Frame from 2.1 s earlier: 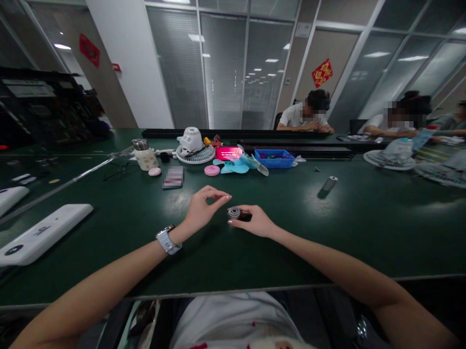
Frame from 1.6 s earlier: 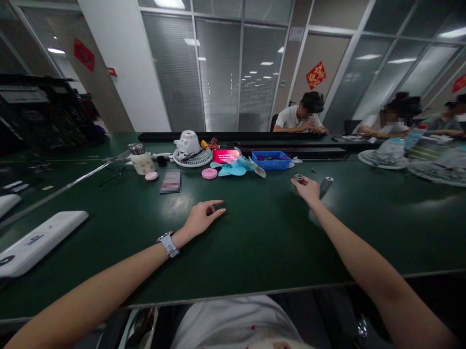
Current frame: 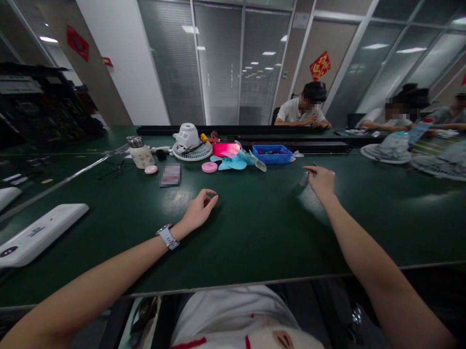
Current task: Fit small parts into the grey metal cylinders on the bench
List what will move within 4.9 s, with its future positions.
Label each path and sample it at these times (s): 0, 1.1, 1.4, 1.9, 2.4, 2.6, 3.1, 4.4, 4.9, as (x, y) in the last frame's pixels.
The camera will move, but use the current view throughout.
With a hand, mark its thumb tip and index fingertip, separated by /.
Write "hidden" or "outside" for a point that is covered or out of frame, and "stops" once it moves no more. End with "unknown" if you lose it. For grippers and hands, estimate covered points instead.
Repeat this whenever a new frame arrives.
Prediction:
grey metal cylinder: (304, 179) (307, 179) (272, 180) (235, 207) (233, 208) (241, 200) (305, 179) stops
small dark metal part: hidden hidden hidden hidden (227, 193) (227, 207) stops
left hand: (217, 197)/(216, 194) (217, 198)/(215, 194) (224, 201)/(223, 192) (233, 205)/(236, 199) (224, 196)/(226, 194) (225, 206)/(226, 204) (218, 197)/(218, 193) stops
right hand: (311, 172)/(304, 167) (300, 178)/(307, 176) (266, 184)/(268, 180) (229, 217)/(229, 209) (228, 219)/(227, 206) (239, 204)/(239, 195) (298, 179)/(306, 178) (307, 168)/(306, 167) (306, 171)/(305, 169)

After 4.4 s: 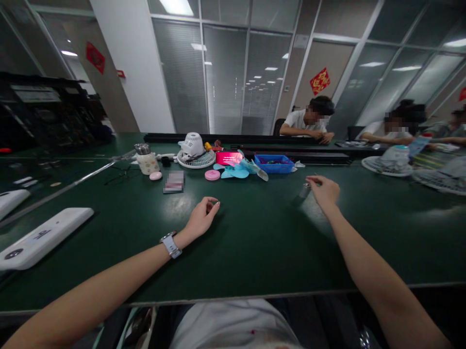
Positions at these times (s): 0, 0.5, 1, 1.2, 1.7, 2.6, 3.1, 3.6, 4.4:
grey metal cylinder: (306, 191) (306, 191) (301, 188) (264, 192) (233, 219) (294, 183) (300, 187) (307, 192) (307, 192)
left hand: (219, 203)/(218, 202) (220, 204)/(218, 202) (220, 205)/(219, 202) (226, 208)/(227, 201) (234, 213)/(236, 212) (226, 209)/(225, 201) (213, 198)/(212, 197) (215, 200)/(214, 199) (216, 201)/(214, 200)
right hand: (309, 178)/(308, 177) (308, 181)/(307, 179) (292, 188)/(298, 190) (260, 196)/(261, 191) (228, 229)/(229, 221) (287, 185)/(290, 184) (278, 189)/(287, 176) (239, 221)/(226, 220) (312, 184)/(306, 176)

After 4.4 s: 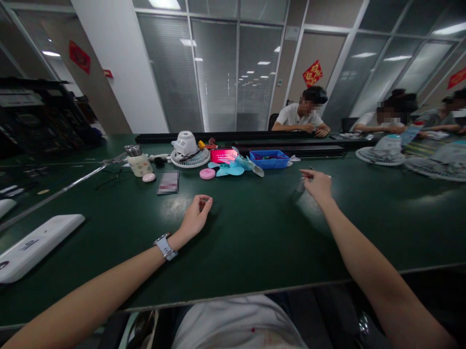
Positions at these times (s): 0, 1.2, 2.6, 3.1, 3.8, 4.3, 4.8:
grey metal cylinder: (301, 187) (268, 185) hidden (301, 187) stops
left hand: (211, 200)/(209, 199) (220, 206)/(221, 198) (214, 204)/(215, 199) (210, 200)/(208, 198) stops
right hand: (307, 178)/(300, 170) (264, 189)/(266, 186) unknown

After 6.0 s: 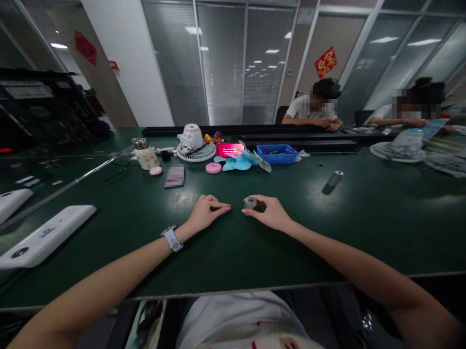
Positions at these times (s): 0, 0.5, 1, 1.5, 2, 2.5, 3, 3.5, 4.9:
grey metal cylinder: (250, 203) (316, 182) (314, 184) (314, 184) (314, 184) (314, 184) (271, 187) (237, 213) (308, 181)
left hand: (229, 207)/(230, 204) (221, 198)/(221, 190) (218, 195)/(215, 191) (218, 196)/(215, 192) (219, 196)/(216, 193) (219, 197)/(216, 193) (229, 203)/(230, 194) (239, 208)/(242, 207) (218, 195)/(216, 194)
right hand: (246, 209)/(246, 199) (307, 181)/(314, 182) (236, 216)/(226, 205) (282, 182)/(274, 179) (317, 172)/(312, 171) (314, 175)/(314, 172) (271, 188)/(273, 179) (235, 222)/(234, 198) (234, 224)/(222, 218)

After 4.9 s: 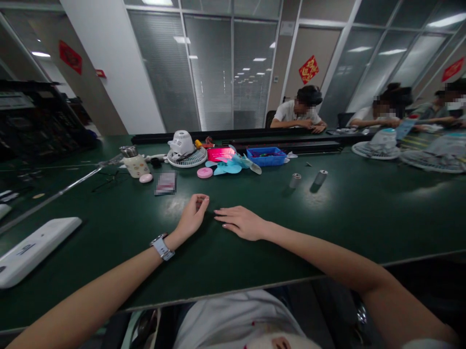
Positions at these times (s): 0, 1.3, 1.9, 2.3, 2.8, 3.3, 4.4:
grey metal cylinder: (295, 181) (295, 181) (264, 186) (231, 215) (239, 203) (299, 179) (298, 182)
left hand: (208, 199)/(207, 198) (210, 200)/(208, 199) (218, 206)/(217, 197) (230, 213)/(234, 208) (221, 210)/(222, 207) (213, 202)/(212, 198) (211, 202)/(209, 199)
right hand: (225, 227)/(213, 222) (298, 174)/(293, 168) (261, 191)/(263, 184) (226, 226)/(226, 217) (237, 209)/(237, 200) (293, 181)/(301, 177) (300, 170)/(297, 168)

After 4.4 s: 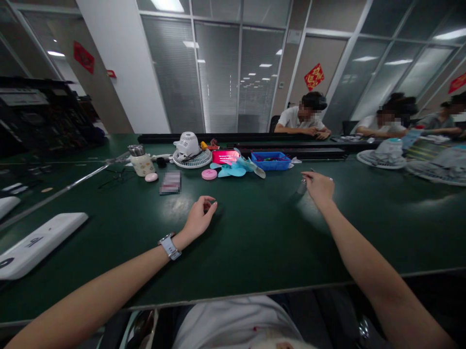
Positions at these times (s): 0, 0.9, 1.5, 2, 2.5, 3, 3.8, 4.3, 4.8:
grey metal cylinder: (302, 187) (302, 187) (271, 201) (232, 218) (252, 199) (307, 185) stops
left hand: (216, 204)/(214, 201) (217, 204)/(215, 201) (220, 205)/(218, 201) (234, 217)/(238, 212) (224, 213)/(224, 211) (215, 205)/(217, 202) stops

